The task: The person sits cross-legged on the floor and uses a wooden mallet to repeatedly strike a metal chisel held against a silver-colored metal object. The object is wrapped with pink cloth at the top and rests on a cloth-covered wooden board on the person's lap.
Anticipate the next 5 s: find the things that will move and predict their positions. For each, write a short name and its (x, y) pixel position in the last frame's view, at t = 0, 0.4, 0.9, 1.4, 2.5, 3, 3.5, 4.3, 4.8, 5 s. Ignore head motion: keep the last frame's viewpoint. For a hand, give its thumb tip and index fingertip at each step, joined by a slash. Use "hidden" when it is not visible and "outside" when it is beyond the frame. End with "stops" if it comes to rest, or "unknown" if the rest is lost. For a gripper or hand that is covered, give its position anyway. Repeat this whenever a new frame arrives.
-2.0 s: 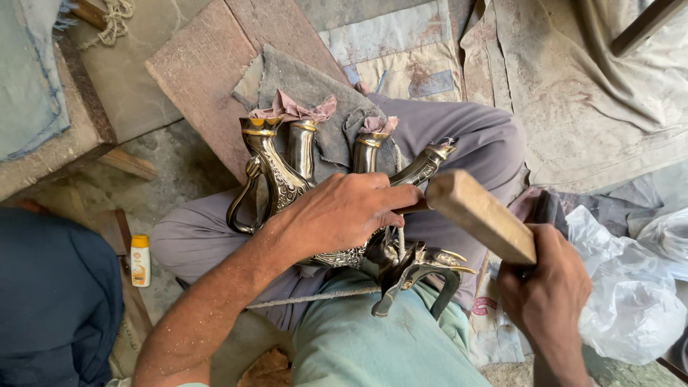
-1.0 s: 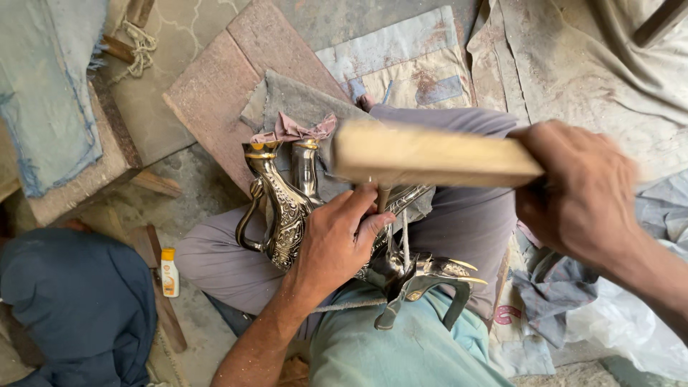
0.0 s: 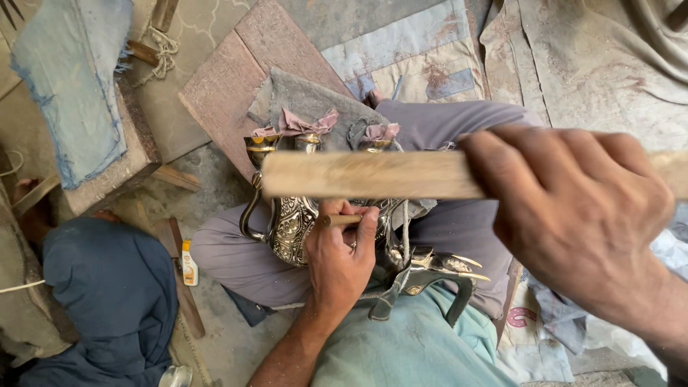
wooden mallet stick: (462, 174) (411, 210) (443, 211) (432, 231) (463, 159) (488, 165) (486, 106) (460, 182) (453, 193) (473, 162)
metal chisel: (343, 219) hidden hidden hidden (387, 208) (386, 214) (388, 208) (395, 212) (397, 216) (398, 217)
left hand: (374, 214)/(357, 215) (362, 228)/(348, 202) (367, 226)/(357, 207) (379, 235)/(367, 215) (400, 219)/(386, 198) (398, 217)/(390, 197) (396, 224)/(388, 194) (399, 230)/(393, 202) (403, 231)/(403, 198) (399, 236)/(397, 207)
right hand: (500, 158)/(481, 134) (434, 199)/(429, 169) (459, 221)/(455, 180) (454, 208)/(454, 170) (526, 178)/(516, 154) (522, 176)/(510, 150) (498, 179)/(502, 154) (498, 194)/(494, 179) (502, 208)/(499, 179) (500, 198)/(490, 176)

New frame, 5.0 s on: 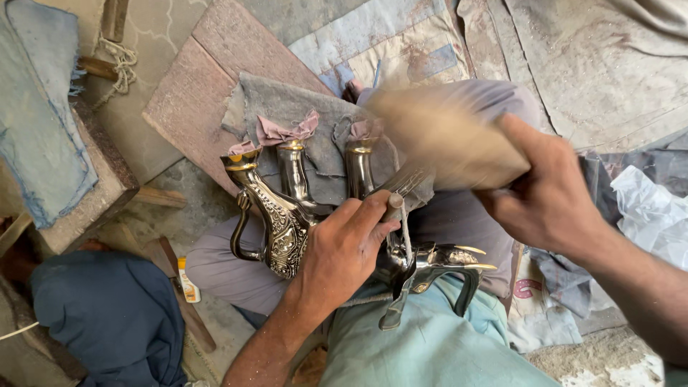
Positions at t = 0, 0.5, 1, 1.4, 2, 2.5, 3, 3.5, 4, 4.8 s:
wooden mallet stick: (462, 142) (501, 105) (487, 173) (558, 102) (511, 155) (515, 180) (551, 157) (514, 178) (533, 97) (490, 155)
metal chisel: (391, 210) (396, 210) (378, 202) (397, 194) (397, 190) (397, 199) (394, 205) (347, 204) (362, 209) (360, 216)
left hand: (395, 229)/(389, 199) (394, 231)/(393, 202) (389, 221)/(384, 192) (394, 217)/(392, 185) (398, 219)/(395, 185) (401, 226)/(401, 186) (401, 226)/(394, 194) (366, 213)/(349, 190) (380, 218)/(362, 203) (379, 214)/(362, 199)
right hand: (494, 176)/(481, 155) (488, 182)/(488, 153) (529, 191)/(525, 156) (531, 195)/(552, 122) (545, 180)/(537, 145) (548, 176)/(545, 150) (547, 198)/(553, 160) (548, 210)/(559, 166) (550, 187)/(553, 109) (549, 175)/(537, 131)

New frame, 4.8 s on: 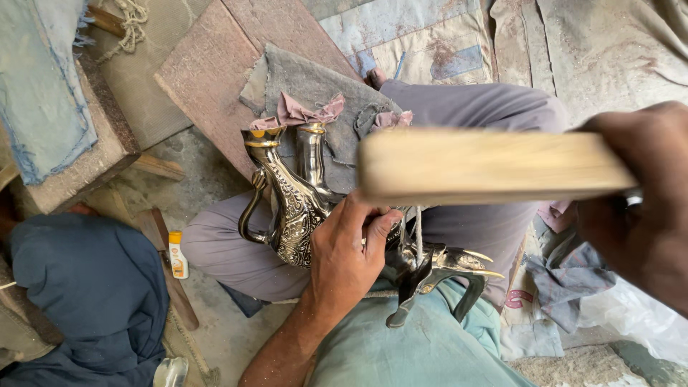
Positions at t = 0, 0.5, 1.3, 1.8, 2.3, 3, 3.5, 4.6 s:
wooden mallet stick: (521, 166) (530, 182) (533, 190) (615, 124) (606, 125) (600, 189) (574, 234) (549, 161)
metal chisel: (378, 213) (385, 211) (391, 211) (397, 211) (399, 215) (419, 219) (367, 185) (418, 192)
left hand: (398, 213)/(382, 195) (399, 215)/(386, 187) (404, 223)/(396, 187) (406, 226)/(399, 195) (407, 231)/(404, 195) (404, 236)/(412, 210) (388, 204)/(375, 189) (428, 213)/(422, 181)
right hand: (582, 193)/(577, 147) (586, 193)/(597, 142) (574, 207)/(583, 167) (565, 195)/(557, 168) (565, 194)/(565, 153) (567, 199)/(574, 177) (533, 253)/(576, 234) (561, 227)/(579, 190)

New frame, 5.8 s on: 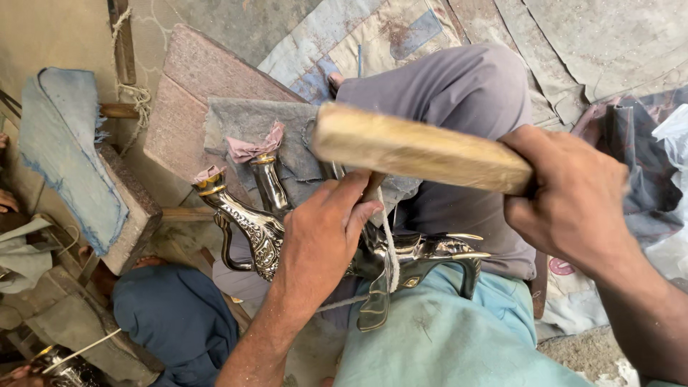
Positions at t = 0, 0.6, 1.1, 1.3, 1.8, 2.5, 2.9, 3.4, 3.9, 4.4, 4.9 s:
wooden mallet stick: (451, 157) (443, 153) (447, 172) (437, 171) (502, 153) (471, 182) (510, 170) (488, 192) (475, 196) (472, 200) (453, 211)
metal chisel: (373, 186) (365, 191) (369, 202) (377, 199) (370, 202) (374, 214) (377, 215) (383, 216) (378, 224) (392, 223) (389, 228)
left hand: (378, 205)/(367, 164) (375, 208)/(361, 178) (377, 218)/(366, 186) (377, 220)/(372, 189) (371, 228)/(366, 197) (373, 235)/(376, 200) (375, 236)/(374, 203) (377, 240)/(376, 210) (371, 240)/(382, 213) (373, 239)/(381, 218) (365, 237)/(391, 211)
right hand: (508, 188)/(500, 153) (512, 179)/(499, 145) (503, 189)/(494, 157) (494, 193)/(489, 162) (506, 218)/(508, 190) (495, 233)/(500, 202) (508, 231)/(518, 203) (508, 247)/(517, 218) (505, 244)/(513, 213) (506, 253)/(517, 226) (492, 253)/(502, 229)

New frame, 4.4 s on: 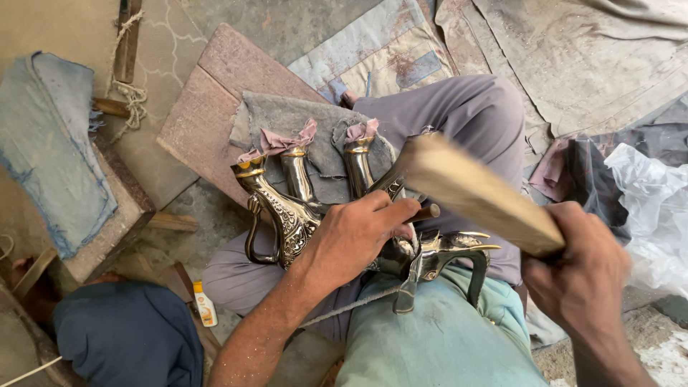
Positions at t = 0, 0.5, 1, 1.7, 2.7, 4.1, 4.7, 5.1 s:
wooden mallet stick: (489, 199) (472, 209) (541, 206) (591, 174) (558, 124) (502, 144) (579, 94) (522, 108)
metal chisel: (421, 214) (418, 220) (425, 225) (414, 162) (431, 170) (433, 178) (426, 176) (413, 174)
left hand: (401, 230)/(411, 209) (392, 228)/(420, 203) (389, 224)/(418, 216) (418, 185)/(411, 147) (409, 190)/(427, 162) (413, 197)/(429, 167) (409, 196)/(423, 168) (397, 191)/(411, 163)
right hand: (521, 248)/(532, 221) (508, 247)/(520, 223) (504, 255)/(526, 234) (513, 218)/(546, 180) (494, 214)/(523, 199) (515, 197)/(530, 188) (512, 193)/(524, 177) (524, 194)/(535, 178)

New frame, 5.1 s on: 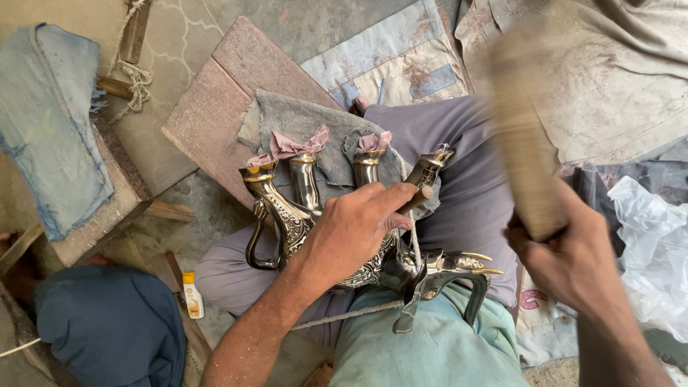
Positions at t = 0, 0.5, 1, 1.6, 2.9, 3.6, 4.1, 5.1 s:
wooden mallet stick: (529, 145) (481, 161) (460, 182) (476, 175) (453, 186) (561, 123) (519, 143) (486, 186)
metal chisel: (416, 200) (408, 200) (401, 210) (400, 208) (393, 215) (387, 181) (429, 193) (431, 204)
left hand: (398, 215)/(416, 190) (398, 220)/(405, 193) (397, 218)/(410, 191) (402, 220)/(398, 193) (395, 228)/(392, 204) (402, 206)/(389, 169) (423, 216)/(431, 182) (423, 219)/(439, 187)
right hand: (521, 229)/(534, 215) (526, 215)/(534, 193) (529, 206)/(539, 190) (540, 204)/(539, 178) (526, 209)/(534, 187) (513, 199)/(541, 187) (522, 210)/(549, 188) (521, 211)/(527, 189)

